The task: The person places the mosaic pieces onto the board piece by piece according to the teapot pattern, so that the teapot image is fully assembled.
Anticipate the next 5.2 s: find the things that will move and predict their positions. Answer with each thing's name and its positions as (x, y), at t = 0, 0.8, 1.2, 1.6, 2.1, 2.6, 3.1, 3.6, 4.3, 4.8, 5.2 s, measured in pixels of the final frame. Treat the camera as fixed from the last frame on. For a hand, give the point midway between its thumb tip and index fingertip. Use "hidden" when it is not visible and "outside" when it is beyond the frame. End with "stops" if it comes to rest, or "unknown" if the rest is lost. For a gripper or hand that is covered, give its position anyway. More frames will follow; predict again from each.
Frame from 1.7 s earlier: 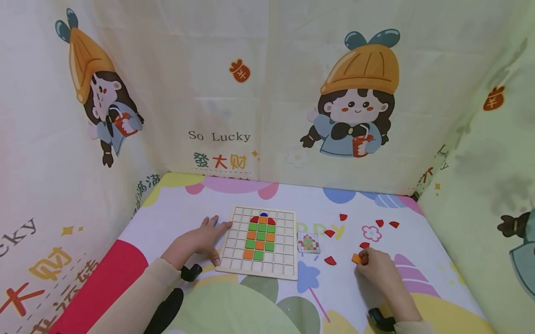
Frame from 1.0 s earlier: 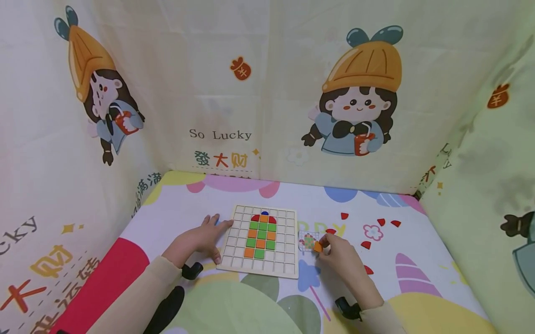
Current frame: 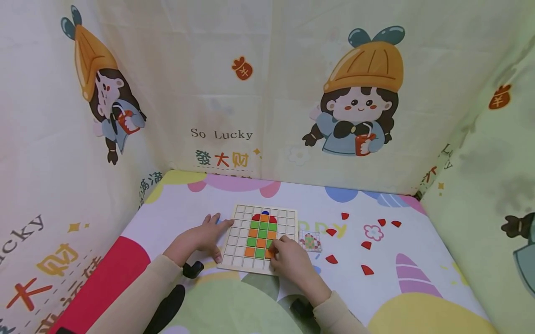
red quarter-circle mosaic tile: (332, 260) (332, 260) (332, 260) (332, 259) (332, 259) (331, 257) (319, 256) (297, 252) (281, 253) stops
right hand: (271, 259) (269, 259) (283, 259) (316, 260) (330, 263) (332, 261) (320, 257) (298, 254) (280, 255) (280, 252) (281, 258)

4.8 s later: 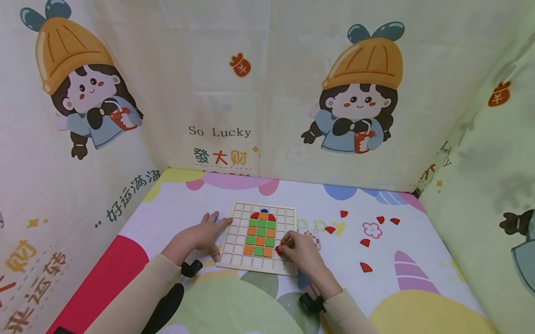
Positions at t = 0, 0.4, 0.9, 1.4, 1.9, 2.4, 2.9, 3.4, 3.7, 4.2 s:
red quarter-circle mosaic tile: (365, 242) (365, 242) (365, 242) (365, 242) (365, 242) (365, 242) (365, 242) (356, 248) (340, 251) (310, 244)
right hand: (279, 251) (280, 257) (277, 255) (289, 248) (323, 247) (362, 245) (368, 247) (357, 251) (341, 248) (314, 245)

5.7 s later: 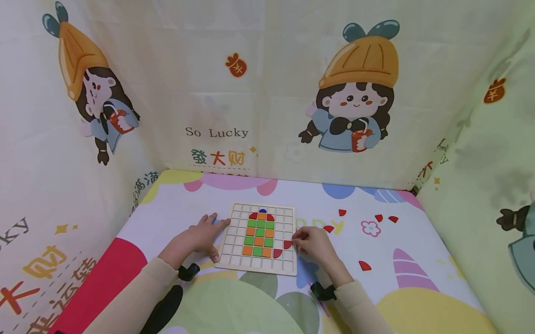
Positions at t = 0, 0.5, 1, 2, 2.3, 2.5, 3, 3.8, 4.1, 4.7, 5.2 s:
red quarter-circle mosaic tile: (364, 265) (364, 265) (364, 265) (364, 265) (362, 262) (354, 258) (340, 256) (321, 246) (314, 241) (298, 234) (289, 234)
right hand: (292, 244) (290, 248) (305, 238) (367, 272) (364, 270) (359, 263) (340, 255) (321, 246) (314, 242) (299, 234) (289, 234)

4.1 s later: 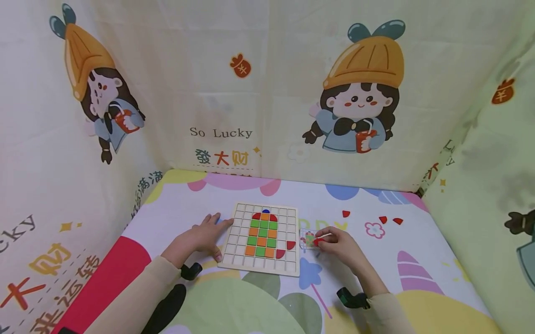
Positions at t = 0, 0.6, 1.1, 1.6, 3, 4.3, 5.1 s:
red quarter-circle mosaic tile: (317, 242) (301, 235) (292, 235) stops
red quarter-circle mosaic tile: (332, 229) (332, 229) (332, 229) (332, 229) (332, 229) (331, 229) (314, 227)
right hand: (317, 244) (302, 235) (292, 235) (289, 239) (297, 235) (329, 234) (312, 224)

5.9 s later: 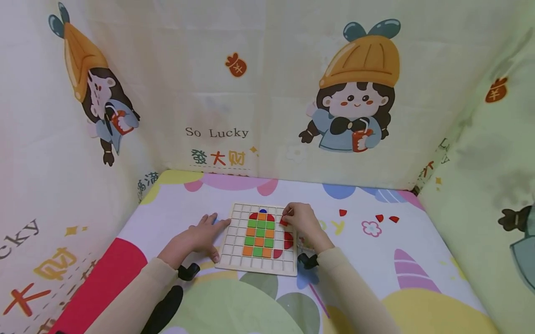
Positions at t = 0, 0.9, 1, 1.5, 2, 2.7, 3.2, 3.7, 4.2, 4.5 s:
red quarter-circle mosaic tile: (343, 212) (343, 212) (343, 212) (343, 212) (342, 215) (341, 218) (341, 225) (339, 224) (316, 224) (301, 226)
right hand: (283, 220) (279, 225) (279, 225) (292, 218) (323, 209) (345, 218) (345, 227) (340, 228) (314, 226) (299, 226)

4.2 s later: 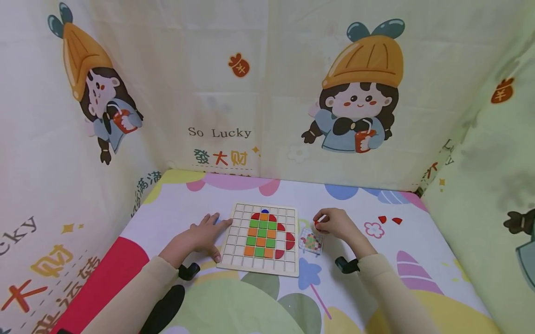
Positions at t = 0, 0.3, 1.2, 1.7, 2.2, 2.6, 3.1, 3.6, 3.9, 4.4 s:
red quarter-circle mosaic tile: (318, 225) (302, 226) (256, 234) (241, 240) stops
right hand: (316, 227) (301, 227) (255, 232) (237, 237) (235, 241) (237, 243) (243, 237) (282, 220) (312, 215) (360, 212)

